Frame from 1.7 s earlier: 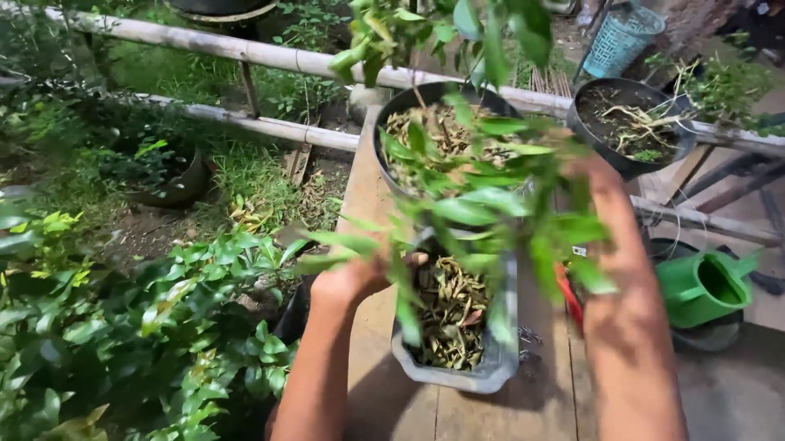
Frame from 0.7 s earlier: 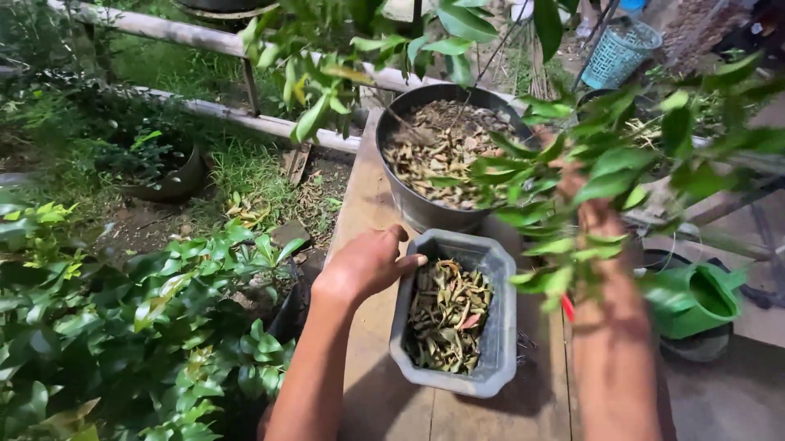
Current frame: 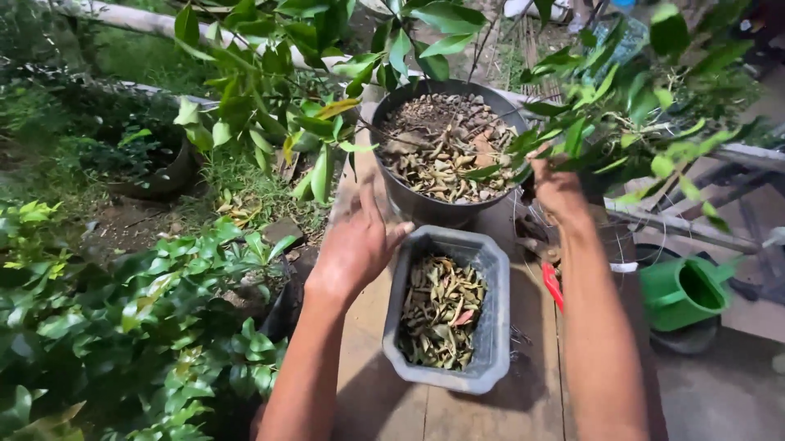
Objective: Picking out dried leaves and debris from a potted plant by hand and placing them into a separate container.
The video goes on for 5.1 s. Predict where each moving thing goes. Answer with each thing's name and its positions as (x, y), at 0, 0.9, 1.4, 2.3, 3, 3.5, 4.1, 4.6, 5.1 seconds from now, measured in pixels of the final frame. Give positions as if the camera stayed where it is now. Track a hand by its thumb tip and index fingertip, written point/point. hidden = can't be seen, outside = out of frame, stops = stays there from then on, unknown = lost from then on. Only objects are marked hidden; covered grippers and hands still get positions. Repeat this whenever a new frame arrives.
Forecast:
left hand: (420, 226)/(376, 181) (361, 272)/(425, 250) (374, 264)/(425, 250) (331, 253)/(427, 241) (345, 261)/(431, 232) (360, 267)/(437, 227) (376, 271)/(440, 220) (389, 271)/(442, 212) (402, 271)/(440, 205)
right hand: (527, 157)/(524, 166) (493, 124)/(489, 106) (557, 104)/(533, 121) (469, 288)/(458, 283) (424, 194)/(417, 174) (428, 197)/(419, 171) (456, 175)/(448, 159) (475, 221)/(458, 202) (443, 163)/(436, 156)

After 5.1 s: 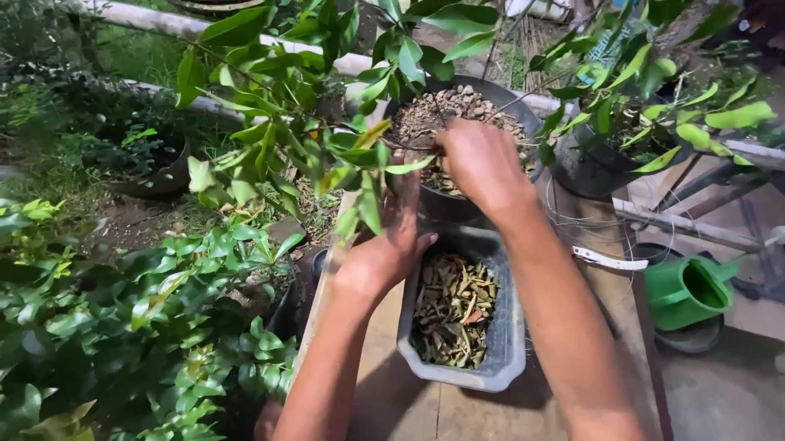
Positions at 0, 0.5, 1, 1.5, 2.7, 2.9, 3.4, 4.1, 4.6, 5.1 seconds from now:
left hand: (412, 270)/(451, 203) (421, 267)/(446, 196) (428, 263)/(442, 190) (433, 254)/(435, 182) (437, 235)/(418, 173) (436, 232)/(414, 172) (431, 233)/(412, 166) (436, 241)/(424, 176) (433, 246)/(430, 185) (429, 246)/(430, 191)
right hand: (452, 161)/(444, 154) (473, 170)/(470, 158) (446, 148)/(431, 134) (445, 149)/(427, 135) (442, 155)/(439, 149) (443, 154)/(447, 155) (447, 153)/(450, 156) (469, 289)/(456, 282) (497, 180)/(489, 174) (500, 175)/(473, 157)

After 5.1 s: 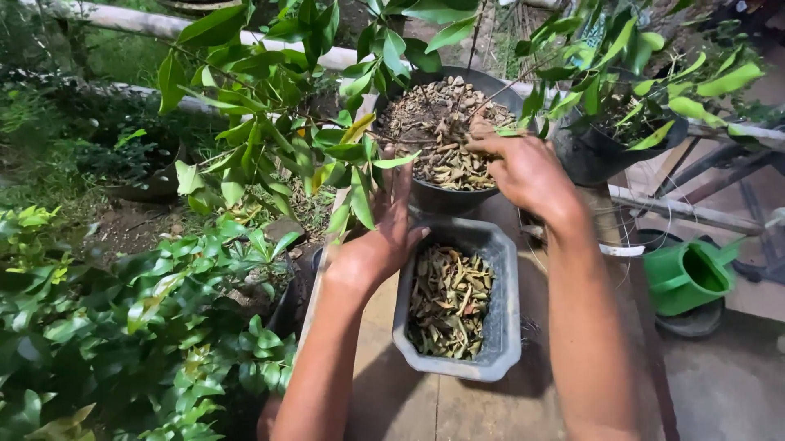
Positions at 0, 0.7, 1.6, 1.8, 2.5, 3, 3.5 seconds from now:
left hand: (425, 240)/(425, 184) (419, 245)/(423, 193) (411, 249)/(418, 198) (409, 252)/(417, 200) (397, 246)/(406, 188) (394, 249)/(409, 185) (388, 249)/(412, 186)
right hand: (494, 166)/(467, 149) (487, 171)/(459, 152) (479, 178)/(470, 160) (471, 165)/(461, 151) (446, 151)/(439, 149) (442, 160)/(434, 147) (456, 158)/(450, 150)

